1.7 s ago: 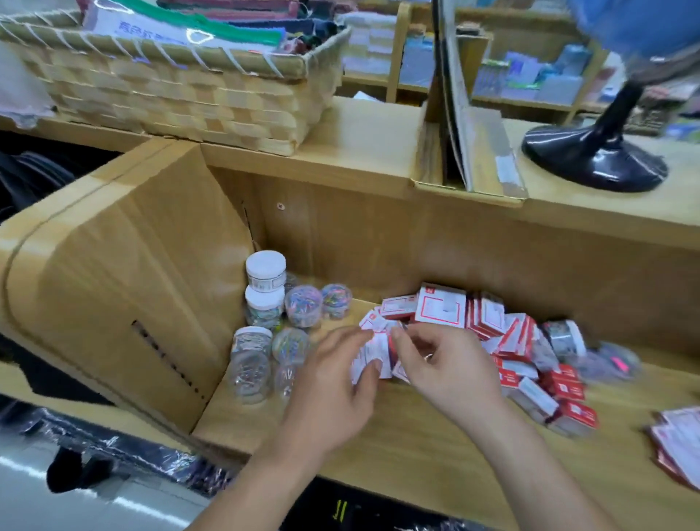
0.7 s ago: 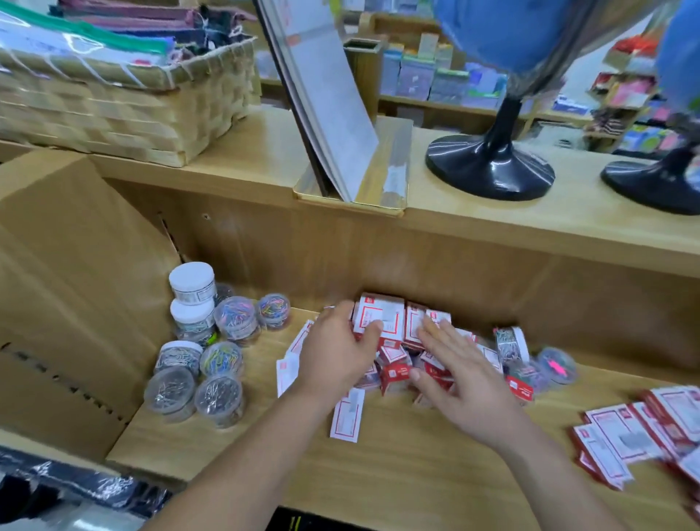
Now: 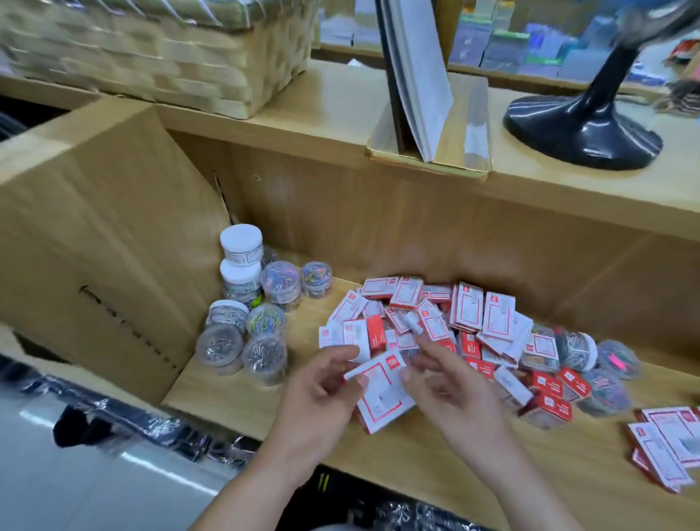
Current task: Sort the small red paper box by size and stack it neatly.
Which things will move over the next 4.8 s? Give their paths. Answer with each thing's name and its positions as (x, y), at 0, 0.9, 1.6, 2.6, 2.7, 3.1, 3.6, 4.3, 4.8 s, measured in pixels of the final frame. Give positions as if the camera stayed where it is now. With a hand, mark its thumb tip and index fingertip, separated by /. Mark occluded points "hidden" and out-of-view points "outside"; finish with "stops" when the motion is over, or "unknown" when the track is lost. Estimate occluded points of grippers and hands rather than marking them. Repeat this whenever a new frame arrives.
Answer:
large red and white paper box: (381, 390) (448, 396) (450, 395) (450, 394) (451, 396) (558, 432) outside outside outside
few flat red and white staple boxes: (348, 337) (356, 355) (361, 359) (395, 395) (393, 390) (513, 412) outside outside outside
left hand: (362, 383)/(363, 358) (341, 383)/(347, 328) (363, 381)/(357, 345) (399, 412)/(389, 370) (401, 409)/(386, 364) (499, 447)/(503, 401) outside/(680, 423) outside (586, 431)/(587, 412)
right hand: (402, 377)/(410, 344) (444, 428)/(465, 406) (447, 413)/(459, 409) (449, 414)/(465, 409) (450, 414)/(461, 407) (564, 450)/(572, 452) outside outside (624, 419)/(616, 397)

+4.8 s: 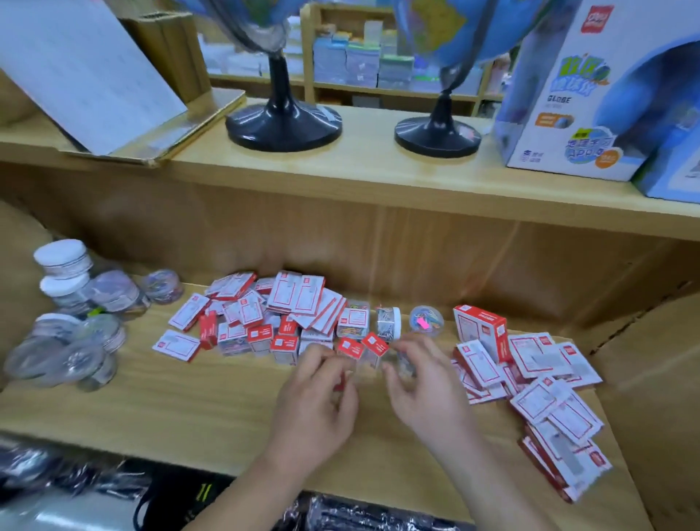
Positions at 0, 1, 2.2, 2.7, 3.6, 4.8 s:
white-lidded jar with pink sticker: (388, 323) (387, 330) (252, 363) (215, 386) (81, 318) (81, 320)
clear round tubs of coloured paper clips: (418, 337) (420, 337) (406, 320) (272, 300) (143, 267) (139, 261)
left hand: (352, 380)/(355, 364) (384, 324)/(395, 306) (263, 380)/(241, 355) (218, 404)/(195, 385) (69, 331)/(58, 315) (173, 393)/(192, 346)
right hand: (387, 365)/(388, 349) (389, 359)/(406, 345) (387, 335)/(403, 307) (245, 328)/(260, 282) (128, 287)/(141, 253) (245, 378)/(252, 342)

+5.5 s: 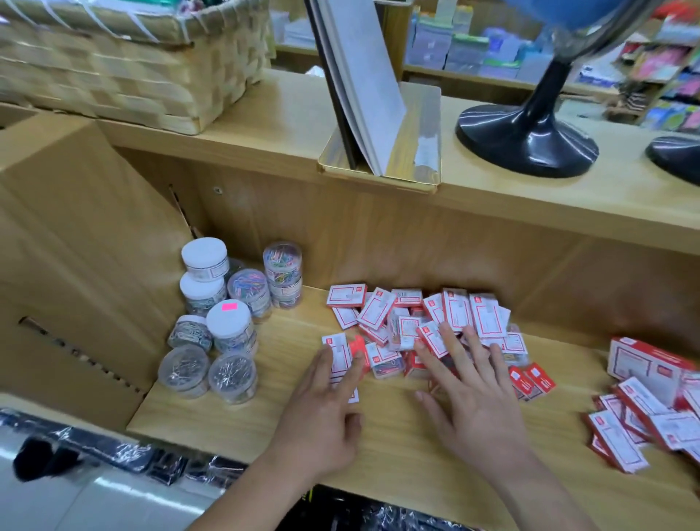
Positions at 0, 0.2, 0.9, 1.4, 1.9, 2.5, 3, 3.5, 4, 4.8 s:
clear plastic box of coloured pins: (384, 358) (384, 358) (404, 367) (318, 349) (302, 335) stops
clear plastic box of metal pins: hidden hidden (423, 342) (410, 336) (332, 336) (316, 382) stops
pair of flat red and white staple boxes: hidden hidden hidden (355, 415) (355, 415) (358, 417) (388, 419) (394, 423) (396, 419) (598, 506)
small red and white staple box: hidden hidden hidden hidden hidden (440, 379) (466, 398) (455, 382) (481, 384) (638, 491)
left hand: (359, 418)/(360, 349) (394, 439)/(381, 368) (418, 388)/(404, 356) (331, 358)/(305, 345) (300, 399)/(296, 369) (350, 453)/(359, 417) (384, 453)/(386, 426) (359, 402)/(357, 378) (407, 457)/(400, 419) outside/(617, 513)
right hand: (421, 392)/(423, 346) (440, 396)/(442, 354) (432, 368)/(413, 324) (401, 357)/(401, 315) (310, 346)/(329, 309) (430, 391)/(430, 378) (454, 412)/(459, 380) (448, 399)/(450, 364) (483, 398)/(473, 375) (679, 506)/(682, 494)

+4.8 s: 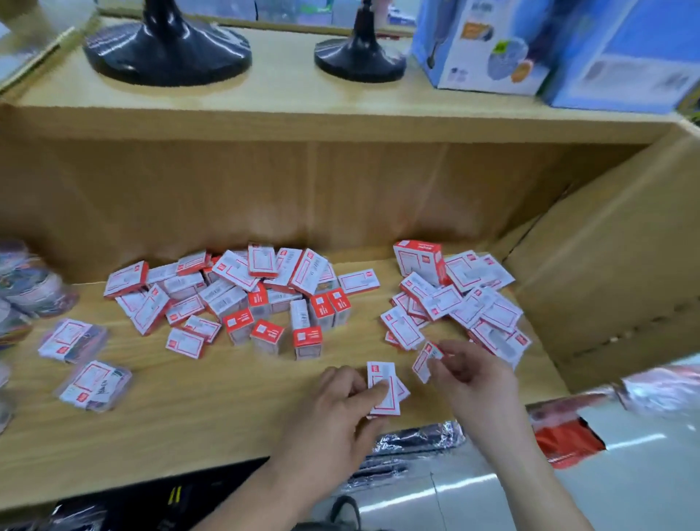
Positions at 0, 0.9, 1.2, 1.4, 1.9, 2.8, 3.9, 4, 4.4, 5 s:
pair of flat red and white staple boxes: (384, 388) (435, 369) (451, 364) (451, 364) (451, 364) (451, 364) (451, 364) hidden hidden hidden
small red and white staple box: (428, 362) (447, 373) (463, 342) stops
small red paper box: (307, 342) (307, 342) (307, 342) (307, 344) (236, 362) (66, 431) (53, 412) stops
pair of small red paper boxes: (329, 308) (329, 308) (329, 308) (336, 305) (338, 322) (148, 386) (110, 390) stops
stack of red and white staple boxes: hidden hidden hidden hidden (242, 262) (242, 262) (242, 262) (242, 262) (266, 265) (260, 269)
left hand: (386, 422)/(390, 387) (394, 395)/(401, 371) (309, 355)/(310, 324) (307, 354)/(307, 335) (235, 372)/(225, 349) (58, 485)/(55, 451) (240, 331)/(241, 307) (250, 306)/(244, 272) (276, 289)/(274, 254) (266, 295)/(266, 260)
right hand: (431, 362)/(430, 352) (435, 372)/(430, 356) (350, 321)/(332, 291) (343, 328)/(324, 297) (319, 335)/(330, 308) (131, 390)/(130, 373) (302, 303)/(308, 271) (299, 293)/(305, 254) (300, 298)/(302, 258) (284, 289)/(283, 264)

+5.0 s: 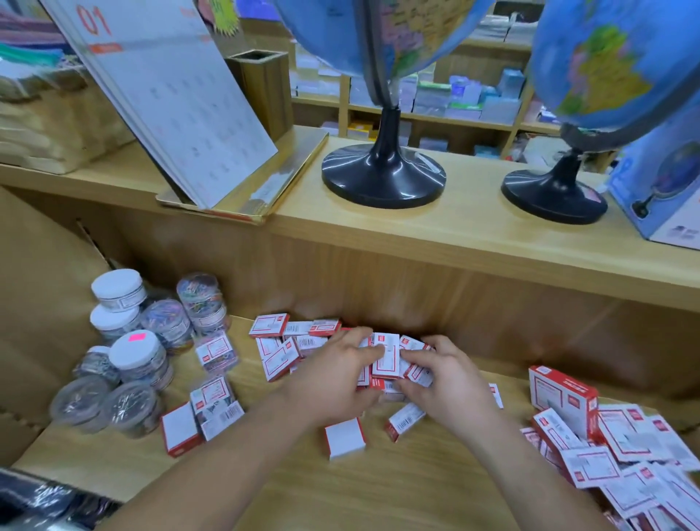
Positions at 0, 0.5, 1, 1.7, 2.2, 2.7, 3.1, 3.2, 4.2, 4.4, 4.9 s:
stack of red and white staple boxes: (381, 356) (375, 350) (334, 421) (535, 478) (536, 468) (536, 468) hidden hidden hidden hidden hidden
bunch of red and white staple boxes: (416, 362) (423, 362) (404, 405) (627, 530) (605, 511) (605, 511) hidden hidden hidden hidden hidden
flat red and white staple box: (479, 395) (479, 395) (479, 395) (479, 395) (479, 395) (479, 395) (479, 395) (479, 395) (515, 420) (533, 438) (453, 442)
clear plastic box with red label: hidden hidden hidden (446, 388) (446, 388) (446, 388) (446, 388) (446, 388) (441, 382) (451, 387) (400, 498)
left hand: (379, 385)/(386, 346) (383, 377)/(378, 342) (354, 454)/(338, 402) (555, 518)/(528, 461) (495, 517)/(492, 471) outside/(526, 481) (452, 524)/(443, 474) (420, 505)/(414, 466) (442, 405)/(442, 373) (450, 412)/(448, 382) outside/(396, 478)
right hand: (395, 381)/(399, 353) (404, 388)/(415, 360) (395, 423)/(425, 367) outside/(636, 497) outside outside (518, 510)/(522, 481) (487, 462)/(491, 430) (496, 423)/(508, 422) (514, 442)/(529, 428) (437, 450)/(445, 435)

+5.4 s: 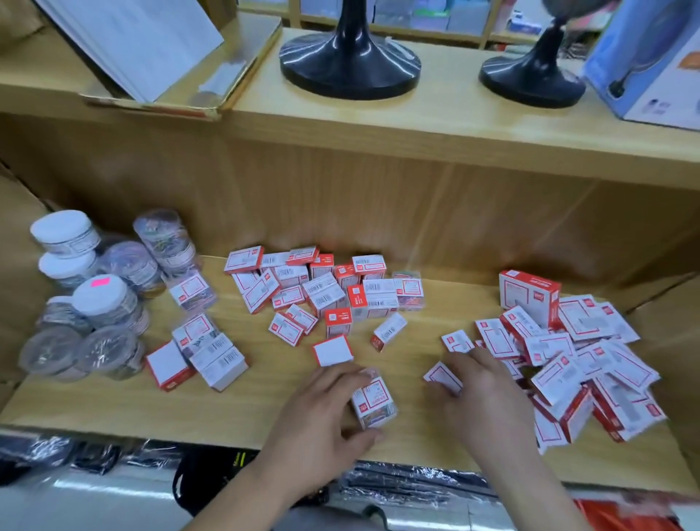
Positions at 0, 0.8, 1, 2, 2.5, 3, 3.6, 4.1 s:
clear plastic box with red label: (373, 401) (344, 404) (297, 392) (110, 336) (98, 340) stops
clear plastic box of coloured clips: (408, 290) (432, 312) (408, 276) (182, 287) stops
left hand: (379, 439)/(376, 378) (349, 443)/(340, 394) (305, 426)/(288, 377) (105, 366)/(81, 336) (202, 391)/(208, 348) (290, 357)/(294, 317) (346, 322)/(352, 285) (353, 304)/(343, 271)
right hand: (437, 391)/(444, 369) (419, 326)/(431, 301) (386, 300)/(406, 269) (155, 305)/(174, 271) (207, 377)/(201, 357) (350, 345)/(348, 328) (377, 360)/(377, 295) (373, 332)/(370, 291)

